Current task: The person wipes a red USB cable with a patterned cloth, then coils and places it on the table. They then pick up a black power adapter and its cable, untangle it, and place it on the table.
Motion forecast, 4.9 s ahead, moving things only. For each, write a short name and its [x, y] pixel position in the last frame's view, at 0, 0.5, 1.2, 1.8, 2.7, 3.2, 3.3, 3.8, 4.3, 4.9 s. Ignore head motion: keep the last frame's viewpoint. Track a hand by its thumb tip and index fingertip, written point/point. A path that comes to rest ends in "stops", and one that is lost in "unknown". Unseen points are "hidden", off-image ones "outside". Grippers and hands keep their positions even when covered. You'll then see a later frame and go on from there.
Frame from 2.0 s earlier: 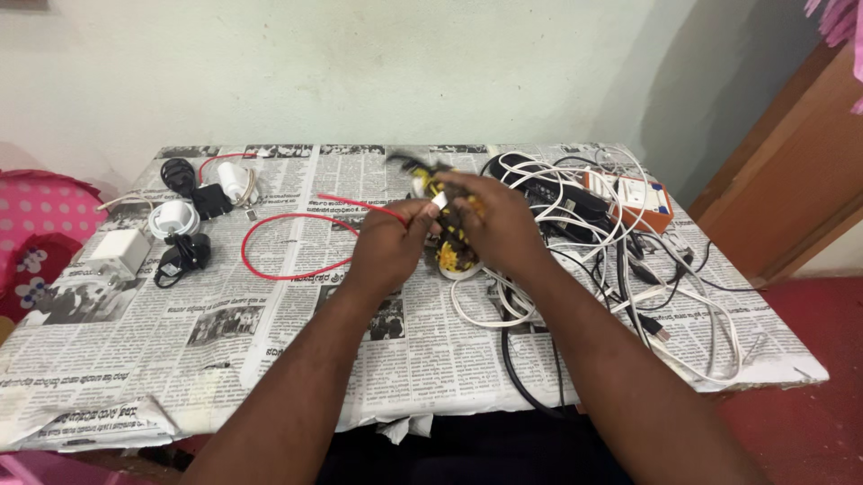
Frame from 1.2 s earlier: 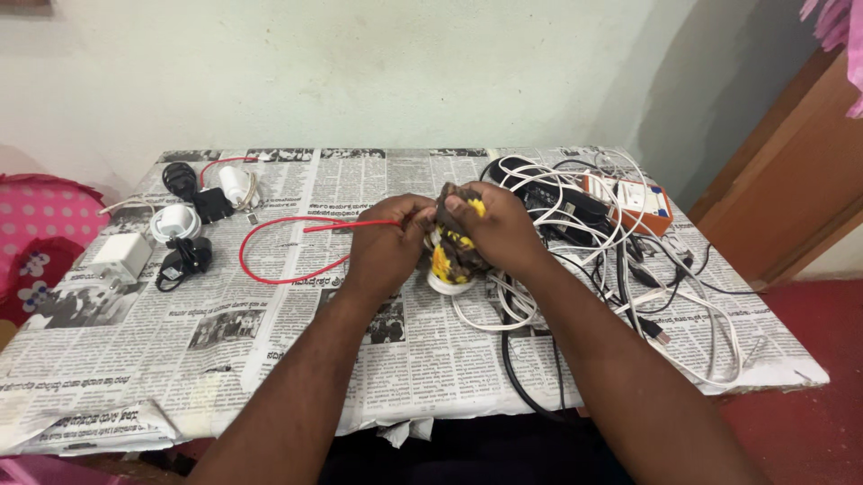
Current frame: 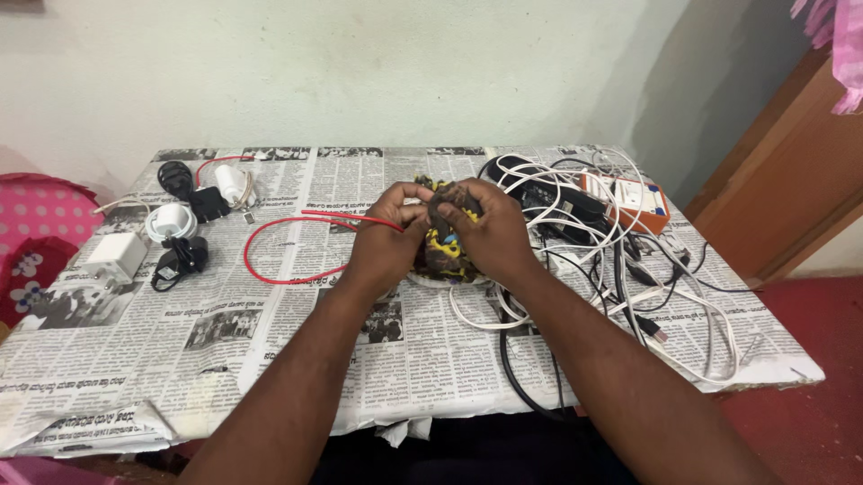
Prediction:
red USB cable: [247, 259] [264, 234] [244, 256] [244, 254] [230, 252] [224, 252] [222, 251] [237, 250] [236, 252] [402, 226]
brown and yellow patterned cloth: [449, 238] [448, 218] [460, 238] [454, 239] [452, 239] [467, 216] [452, 229] [445, 243] [440, 250] [468, 223]
left hand: [434, 216]/[435, 201] [416, 212]/[424, 209] [420, 205]/[418, 178] [412, 190]/[409, 185] [447, 222]/[444, 209] [429, 208]/[429, 201] [429, 214]/[430, 206] [422, 201]/[431, 203] [425, 192]/[425, 213] [326, 170]/[309, 155]
right hand: [442, 210]/[447, 199] [461, 186]/[458, 171] [454, 202]/[460, 187] [440, 217]/[445, 200] [457, 190]/[455, 188] [486, 168]/[484, 165] [459, 186]/[457, 181] [434, 222]/[428, 190] [441, 223]/[437, 201] [487, 195]/[479, 176]

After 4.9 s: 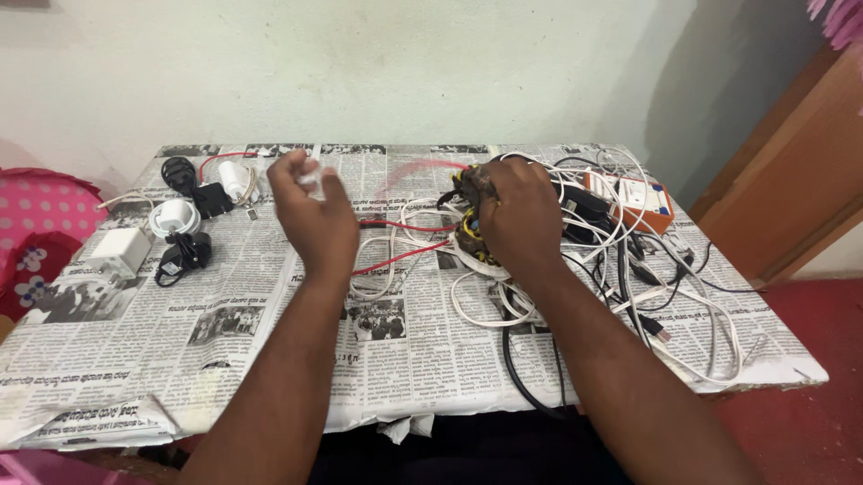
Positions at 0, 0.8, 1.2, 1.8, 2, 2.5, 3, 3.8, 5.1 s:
red USB cable: [405, 225] [403, 220] [324, 255] [298, 233] [297, 218] [292, 211] [282, 138] [316, 167] [310, 153]
brown and yellow patterned cloth: [471, 222] [474, 210] [449, 224] [452, 224] [450, 226] [457, 238] [464, 241] [469, 246] [451, 248]
left hand: [329, 169]/[311, 154] [348, 157]/[342, 156] [427, 199]/[426, 198] [425, 198]/[435, 183] [382, 188]/[398, 183] [421, 197]/[414, 190] [397, 187]/[389, 155] [399, 191]/[396, 194] [424, 224]/[420, 204]
right hand: [489, 194]/[482, 176] [490, 191]/[483, 174] [464, 215]/[451, 201] [468, 210]/[458, 196] [456, 212]/[451, 203] [447, 208]/[452, 215] [454, 206]/[455, 211] [450, 210]/[449, 223] [439, 222]/[430, 210]

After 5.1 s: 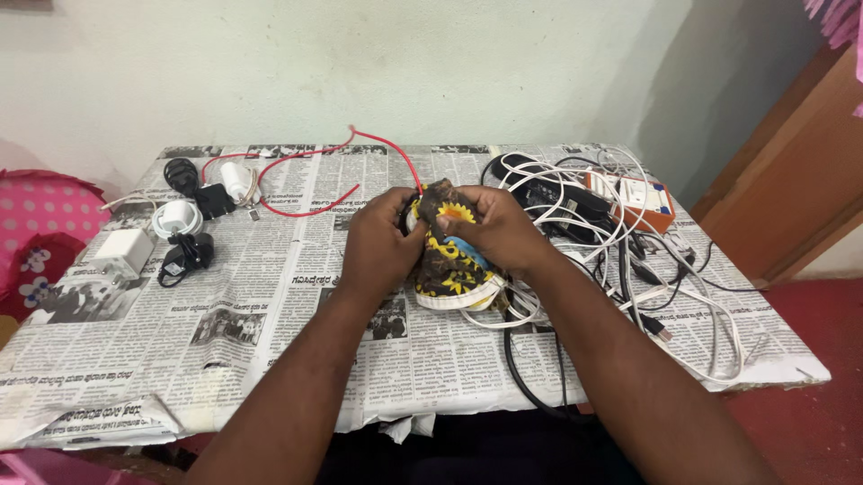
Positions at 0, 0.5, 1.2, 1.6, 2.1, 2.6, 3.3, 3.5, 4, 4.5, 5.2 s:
brown and yellow patterned cloth: [452, 247] [469, 238] [440, 252] [454, 243] [445, 254] [457, 229] [443, 256] [452, 238] [446, 256] [441, 252] [437, 204]
left hand: [425, 222]/[420, 202] [412, 192]/[408, 194] [424, 213]/[420, 209] [426, 207]/[423, 205] [426, 207]/[420, 204] [408, 195]/[401, 192] [426, 207]/[422, 202] [421, 202]/[416, 196] [431, 209]/[431, 195] [424, 207]/[423, 196] [422, 219]/[428, 238]
right hand: [440, 221]/[430, 209] [468, 204]/[457, 199] [437, 232]/[433, 206] [445, 209]/[439, 201] [442, 224]/[446, 220] [463, 188]/[454, 192] [443, 208]/[440, 213] [460, 184]/[454, 201] [451, 217]/[450, 218] [437, 216]/[438, 206] [460, 233]/[423, 200]

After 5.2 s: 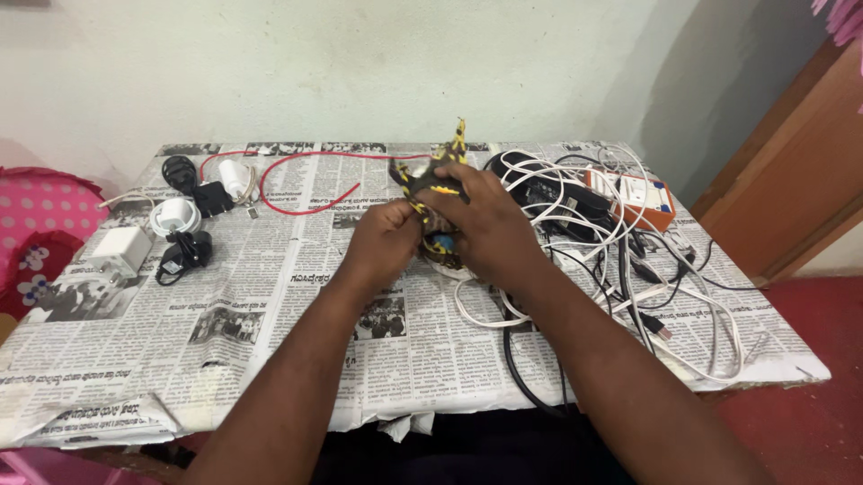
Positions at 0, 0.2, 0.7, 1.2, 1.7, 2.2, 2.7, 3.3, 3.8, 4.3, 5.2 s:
red USB cable: [324, 152] [330, 155] [338, 155] [388, 167] [408, 169] [332, 213] [396, 157] [377, 162] [297, 236] [288, 264] [373, 198]
brown and yellow patterned cloth: [437, 202] [442, 232] [443, 246] [468, 222] [462, 225] [447, 241] [472, 224] [474, 230] [459, 246] [479, 216] [535, 220]
left hand: [422, 217]/[428, 236] [434, 219]/[435, 239] [425, 223]/[425, 224] [330, 166]/[333, 174] [369, 179]/[385, 178] [419, 199]/[433, 182] [373, 184]/[352, 139] [337, 167]/[340, 149] [400, 202]/[420, 198] [376, 183]/[376, 185] [265, 253]/[258, 245]
right hand: [461, 231]/[423, 198] [461, 227]/[440, 199] [451, 241]/[444, 218] [471, 198]/[474, 185] [475, 200]/[475, 182] [456, 218]/[453, 199] [487, 193]/[488, 177] [473, 200]/[477, 187] [456, 223]/[455, 209] [477, 198]/[510, 140] [505, 172]/[495, 159]

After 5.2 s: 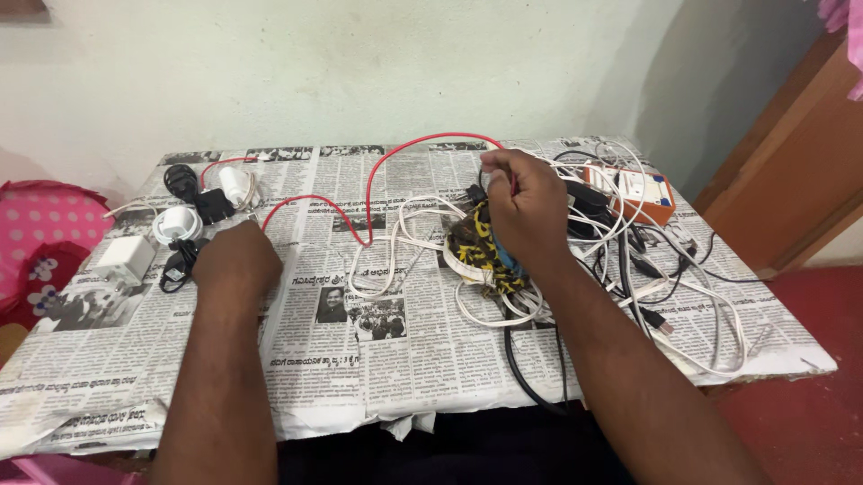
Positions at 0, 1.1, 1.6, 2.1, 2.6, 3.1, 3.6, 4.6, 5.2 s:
red USB cable: [369, 202] [400, 261] [402, 261] [399, 274] [405, 269] [400, 283] [388, 360] [453, 173] [441, 204]
left hand: [265, 259]/[259, 252] [402, 184]/[397, 156] [411, 193]/[415, 172] [436, 205]/[430, 164] [446, 180]/[437, 179] [444, 199]/[452, 200] [424, 164]/[409, 169] [435, 181]/[420, 185] [429, 196]/[425, 205]
right hand: [499, 172]/[490, 159] [418, 224]/[417, 214] [422, 217]/[429, 198] [451, 198]/[441, 177] [450, 191]/[444, 166] [472, 144]/[452, 149] [445, 182]/[433, 187] [448, 184]/[441, 183] [451, 180]/[416, 182]

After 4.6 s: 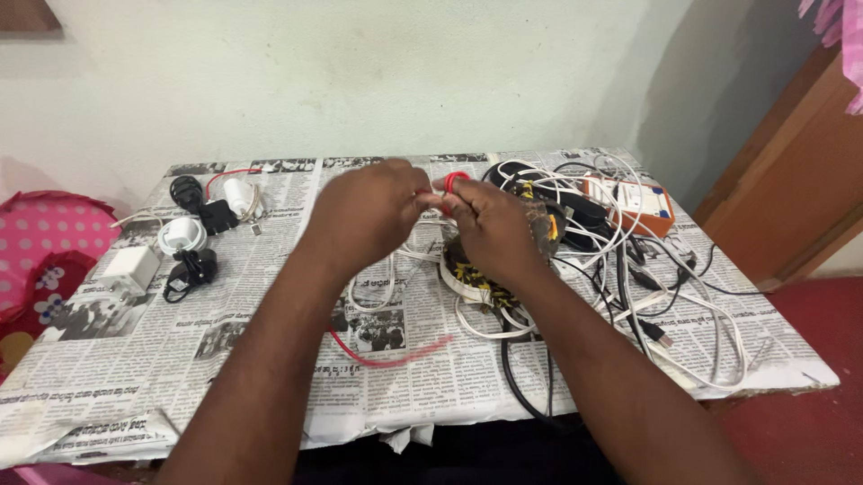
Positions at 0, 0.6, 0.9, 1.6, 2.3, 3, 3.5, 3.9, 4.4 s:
red USB cable: [454, 185] [443, 215] [479, 182] [433, 217] [437, 214] [440, 231] [455, 227] [438, 226] [418, 230]
left hand: [436, 193]/[421, 197] [430, 207]/[427, 216] [457, 233]/[442, 240] [414, 199]/[421, 208] [423, 216]/[410, 221] [420, 204]/[429, 214] [441, 208]/[456, 221] [418, 199]/[427, 220] [409, 203]/[414, 220]
right hand: [449, 196]/[442, 195] [452, 192]/[418, 193] [477, 166]/[465, 151] [448, 199]/[413, 204] [437, 213]/[426, 227] [456, 205]/[432, 224] [470, 203]/[456, 226] [450, 204]/[430, 220] [434, 218]/[431, 220]

